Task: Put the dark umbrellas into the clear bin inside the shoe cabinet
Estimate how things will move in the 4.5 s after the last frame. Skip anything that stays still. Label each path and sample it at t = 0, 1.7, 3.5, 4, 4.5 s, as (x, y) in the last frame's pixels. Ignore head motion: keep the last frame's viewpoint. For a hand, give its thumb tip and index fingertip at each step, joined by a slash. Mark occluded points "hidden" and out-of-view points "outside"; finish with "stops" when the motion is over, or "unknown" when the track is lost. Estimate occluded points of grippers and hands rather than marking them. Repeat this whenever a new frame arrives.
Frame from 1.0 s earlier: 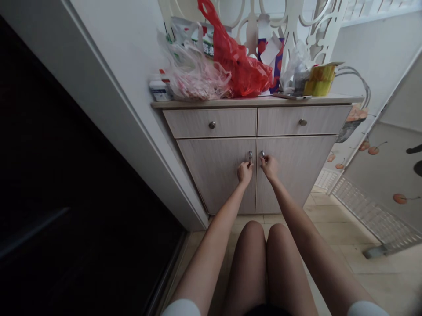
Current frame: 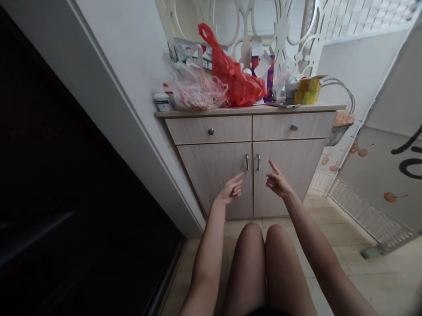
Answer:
left-hinged wooden cabinet door: (220, 180) (220, 186) (159, 206) stops
right-hinged wooden cabinet door: (286, 177) hidden (349, 201) stops
left hand: (242, 180)/(244, 174) (240, 185)/(241, 184) (209, 189)/(200, 179) (247, 157)/(247, 150) (239, 159)/(239, 153)

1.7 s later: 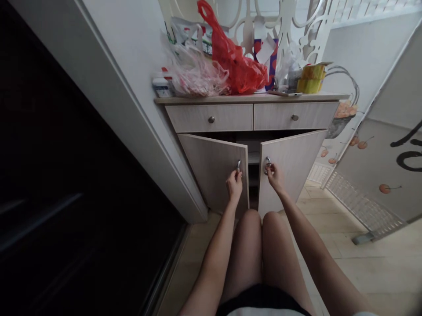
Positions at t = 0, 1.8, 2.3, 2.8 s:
left-hinged wooden cabinet door: (219, 174) (160, 190) stops
left hand: (239, 173)/(240, 173) (209, 176)/(200, 166) (246, 147)/(246, 141) (238, 150)/(239, 143)

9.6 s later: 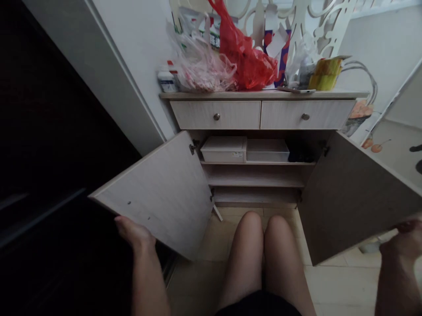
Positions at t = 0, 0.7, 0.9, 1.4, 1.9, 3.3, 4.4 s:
left-hinged wooden cabinet door: (165, 195) (216, 177) (222, 172) (224, 169) stops
right-hinged wooden cabinet door: (353, 195) (307, 176) (297, 174) (292, 168) stops
left hand: (110, 217)/(130, 202) (230, 187)/(228, 187) (245, 174)/(244, 174) (253, 161)/(252, 162) (254, 157)/(253, 157) (239, 144)/(246, 160) (254, 153)/(255, 154)
right hand: outside/(403, 218) (303, 184)/(300, 181) (282, 168)/(280, 169) (267, 152)/(266, 153) (265, 147)/(264, 149) (280, 145)/(277, 161) (261, 152)/(261, 156)

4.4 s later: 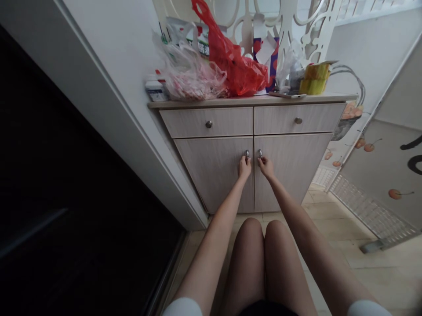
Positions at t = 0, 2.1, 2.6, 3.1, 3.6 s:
left-hinged wooden cabinet door: (218, 176) (152, 202) stops
right-hinged wooden cabinet door: (289, 172) (356, 196) stops
clear plastic bin: (262, 157) (262, 157) (264, 155) (264, 156) (268, 187)
left hand: (249, 159)/(251, 160) (97, 242)/(99, 236) (246, 163)/(247, 163) (247, 158)/(248, 163) (245, 197)/(247, 197)

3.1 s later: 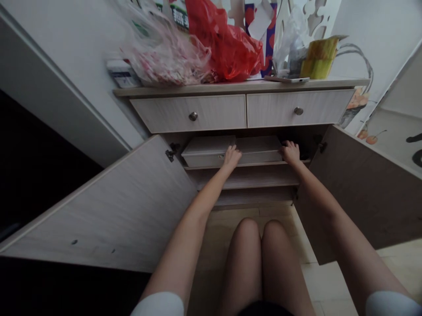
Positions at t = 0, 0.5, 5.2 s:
clear plastic bin: (259, 151) (264, 188) (264, 217)
dark blue folded umbrella: (297, 151) (297, 151) (287, 158)
left hand: (241, 154)/(242, 159) (238, 199)/(241, 198) (228, 222)/(232, 214)
right hand: (280, 151)/(280, 151) (295, 195)/(295, 196) (298, 162)/(298, 161)

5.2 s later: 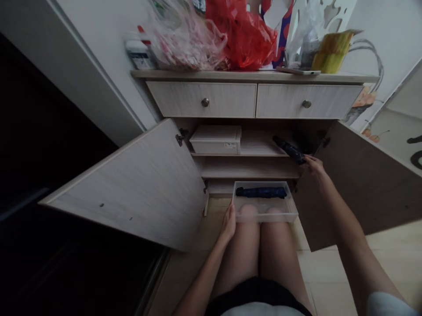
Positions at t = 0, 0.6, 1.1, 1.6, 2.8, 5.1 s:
white plastic box: (216, 140) (216, 140) (216, 140) (216, 140) (216, 140) (233, 145)
dark blue folded umbrella: (290, 150) (267, 197) (261, 203) (263, 203) (263, 203) hidden
black patterned folded umbrella: (303, 141) (303, 141) (303, 141) (301, 142) (274, 176) (264, 207)
left hand: (231, 204)/(235, 199) (232, 204)/(235, 200) (231, 203)/(235, 199) (232, 203)/(235, 199) (232, 203)/(236, 199) (242, 150)/(244, 145)
right hand: (300, 155)/(300, 154) (288, 197)/(285, 193) (283, 201)/(278, 204) (299, 154)/(302, 149) (298, 184)/(298, 183) (292, 196)/(285, 191)

